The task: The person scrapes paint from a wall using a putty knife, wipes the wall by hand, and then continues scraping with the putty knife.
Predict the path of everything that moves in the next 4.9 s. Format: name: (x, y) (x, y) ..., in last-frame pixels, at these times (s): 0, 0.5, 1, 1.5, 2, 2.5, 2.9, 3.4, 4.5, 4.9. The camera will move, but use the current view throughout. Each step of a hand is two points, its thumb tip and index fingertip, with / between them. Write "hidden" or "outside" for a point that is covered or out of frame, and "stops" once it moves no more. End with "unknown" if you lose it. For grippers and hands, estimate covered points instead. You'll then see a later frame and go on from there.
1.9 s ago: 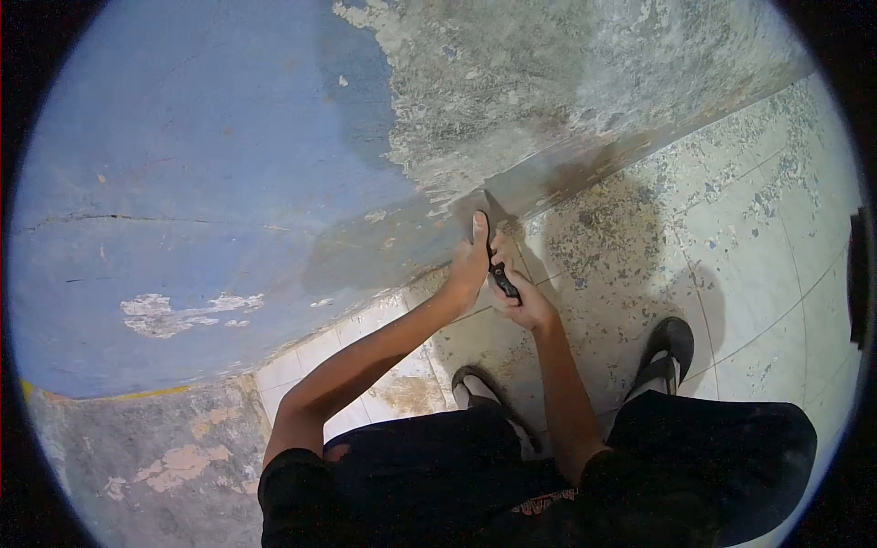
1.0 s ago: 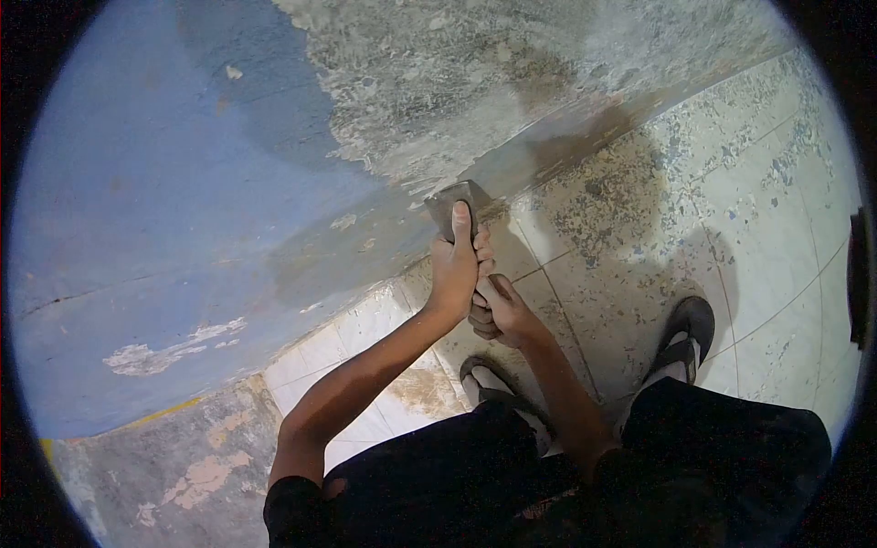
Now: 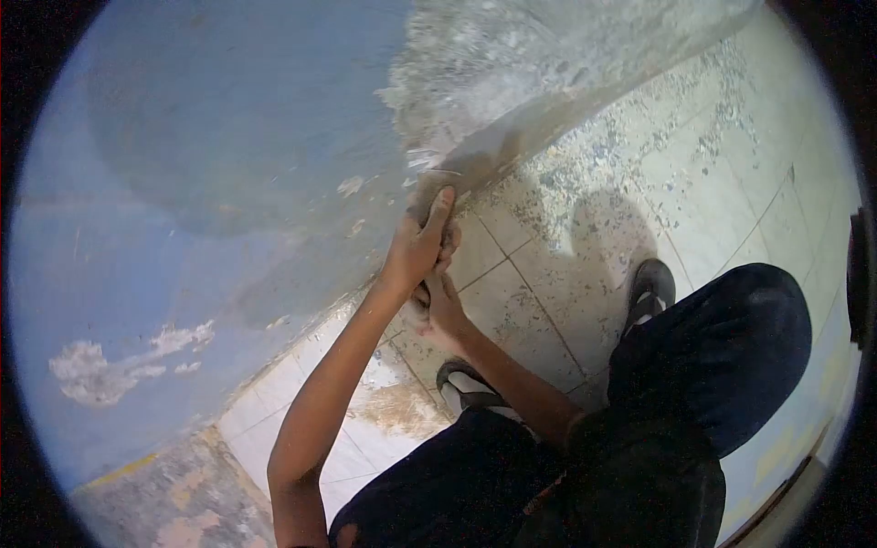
metal putty knife with black handle: (434, 226) (535, 171) (426, 239) (449, 218) (487, 205) (510, 189) (487, 207) (481, 201) (558, 146) (497, 175)
left hand: (450, 194)/(448, 222) (434, 268)/(440, 276) (427, 322)/(417, 313) (440, 314)/(436, 284) (434, 322)/(428, 307) (446, 300)/(444, 284) (442, 285)/(434, 266) (443, 262)/(446, 252) (572, 107)/(556, 148) (509, 145)/(511, 187)
right hand: (424, 262)/(423, 292) (524, 188)/(517, 210) (426, 257)/(423, 272) (441, 236)/(431, 268) (485, 213)/(469, 240) (514, 188)/(491, 218) (510, 192)/(482, 230) (491, 207)/(468, 245) (552, 165)/(526, 172) (501, 206)/(480, 203)

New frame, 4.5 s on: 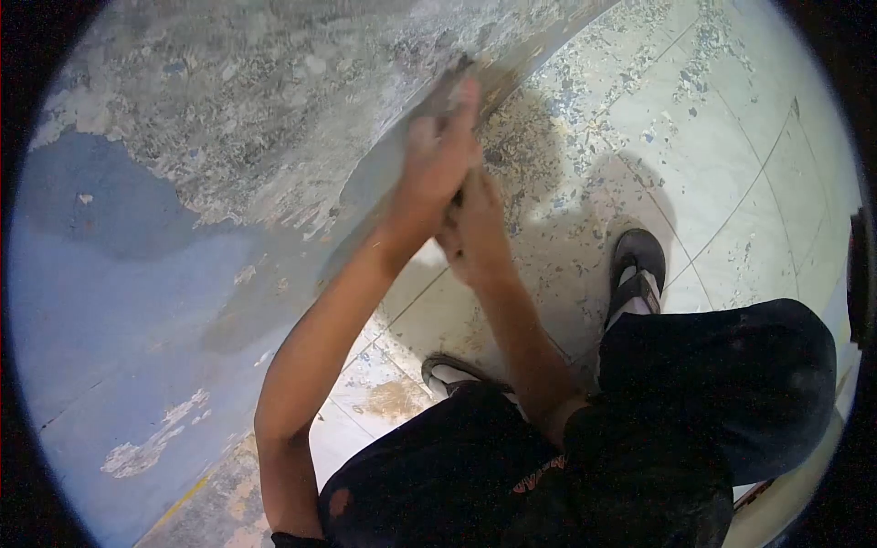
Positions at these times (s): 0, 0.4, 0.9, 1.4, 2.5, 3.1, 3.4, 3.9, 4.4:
metal putty knife with black handle: (463, 144) (393, 204) (401, 180) (437, 159) (425, 168) (335, 270) (340, 261) (433, 172) (342, 262)
left hand: (463, 94)/(464, 146) (386, 177)/(414, 211) (403, 139)/(420, 159) (450, 138)/(458, 158) (412, 138)/(435, 191) (312, 252)/(352, 281) (321, 234)/(359, 265) (432, 118)/(442, 163) (321, 243)/(360, 268)
right hand: (463, 168)/(434, 183) (405, 239)/(389, 233) (408, 209)/(393, 219) (450, 191)/(432, 188) (432, 208)/(405, 224) (348, 318)/(342, 337) (352, 300)/(348, 324) (440, 181)/(407, 193) (356, 301)/(359, 318)

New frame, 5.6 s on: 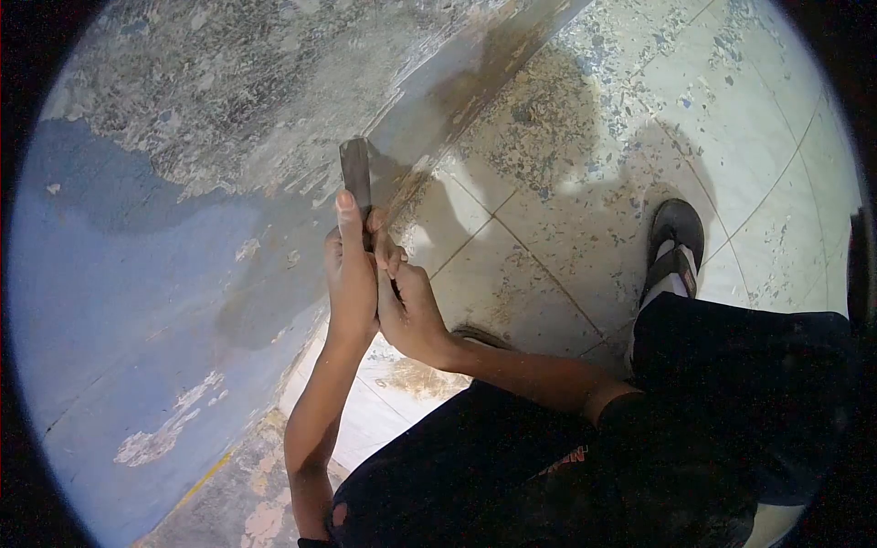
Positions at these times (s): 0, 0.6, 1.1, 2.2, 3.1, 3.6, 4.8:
metal putty knife with black handle: (364, 219) (474, 95) (352, 239) (362, 217) (361, 214) (415, 129) (407, 161)
left hand: (340, 197)/(384, 229) (461, 59)/(480, 125) (325, 215)/(370, 244) (336, 192)/(381, 229) (338, 185)/(378, 217) (404, 83)/(430, 144) (400, 104)/(425, 149)
right hand: (380, 265)/(369, 274) (473, 134)/(453, 119) (369, 277)/(372, 296) (372, 268)/(370, 282) (377, 258)/(367, 276) (416, 163)/(397, 192) (417, 178)/(416, 225)

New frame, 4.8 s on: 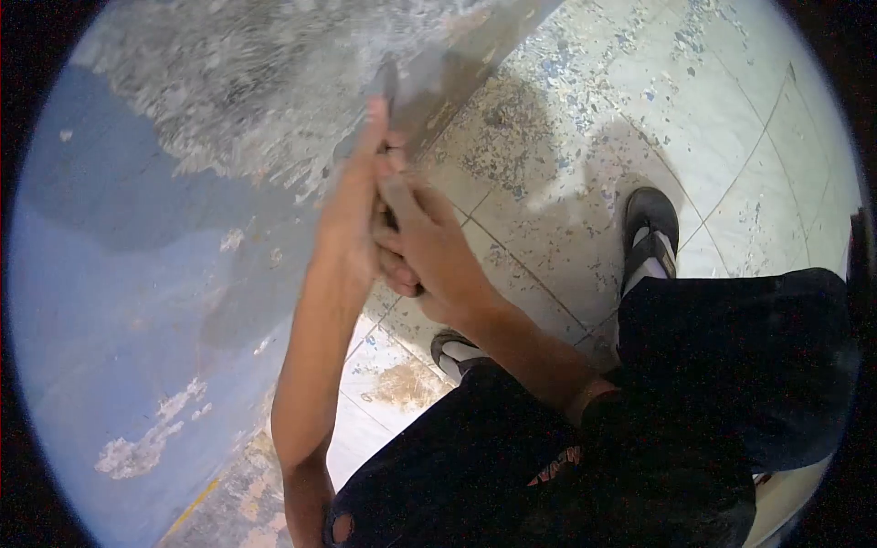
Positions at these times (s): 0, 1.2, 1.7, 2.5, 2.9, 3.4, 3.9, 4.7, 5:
metal putty knife with black handle: (385, 148) (432, 121) (346, 206) (368, 190) (371, 207) (354, 200) (419, 135) (466, 90) (414, 201)
left hand: (379, 97)/(402, 141) (419, 59)/(436, 110) (325, 166)/(360, 198) (353, 140)/(380, 174) (361, 153)/(389, 182) (334, 171)/(369, 201) (406, 107)/(434, 138) (460, 52)/(483, 87) (374, 177)/(429, 183)
right hand: (395, 161)/(394, 206) (440, 114)/(430, 153) (353, 232)/(366, 288) (371, 194)/(378, 245) (374, 199)/(374, 242) (362, 223)/(358, 253) (429, 161)/(413, 188) (476, 110)/(463, 147) (430, 232)/(437, 257)

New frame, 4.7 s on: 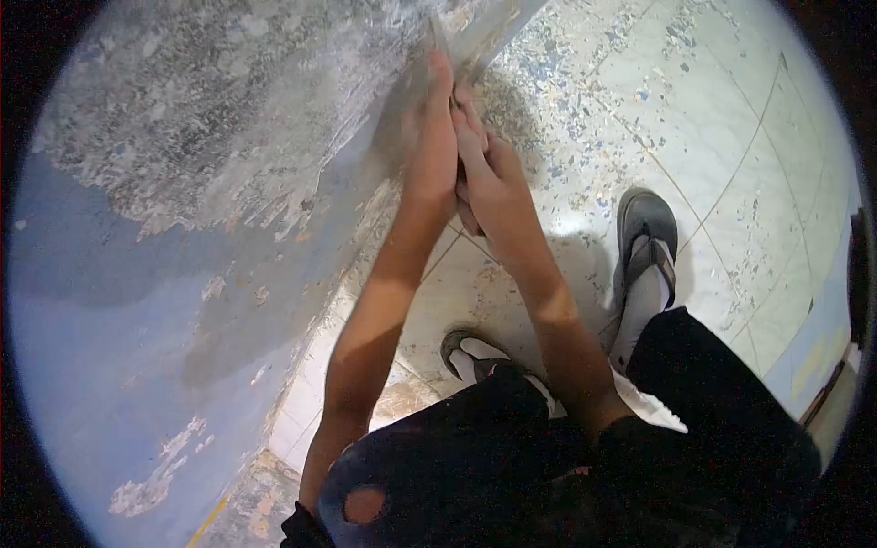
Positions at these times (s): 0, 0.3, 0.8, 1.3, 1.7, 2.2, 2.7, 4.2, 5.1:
metal putty knife with black handle: (451, 107) (400, 229) (343, 249) (346, 252) (334, 228) (341, 231) (357, 250) (348, 262) (351, 263)
left hand: (442, 65)/(469, 102) (356, 209)/(416, 209) (305, 258)/(356, 251) (310, 256)/(359, 254) (300, 231)/(353, 239) (310, 224)/(352, 227) (327, 253)/(380, 251) (308, 256)/(360, 256) (309, 263)/(363, 263)
right hand: (463, 129)/(450, 170) (420, 261)/(429, 284) (368, 287)/(377, 280) (368, 290)/(376, 289) (361, 277)/(366, 276) (361, 276)/(364, 273) (384, 286)/(390, 281) (375, 310)/(376, 304) (382, 319)/(384, 311)

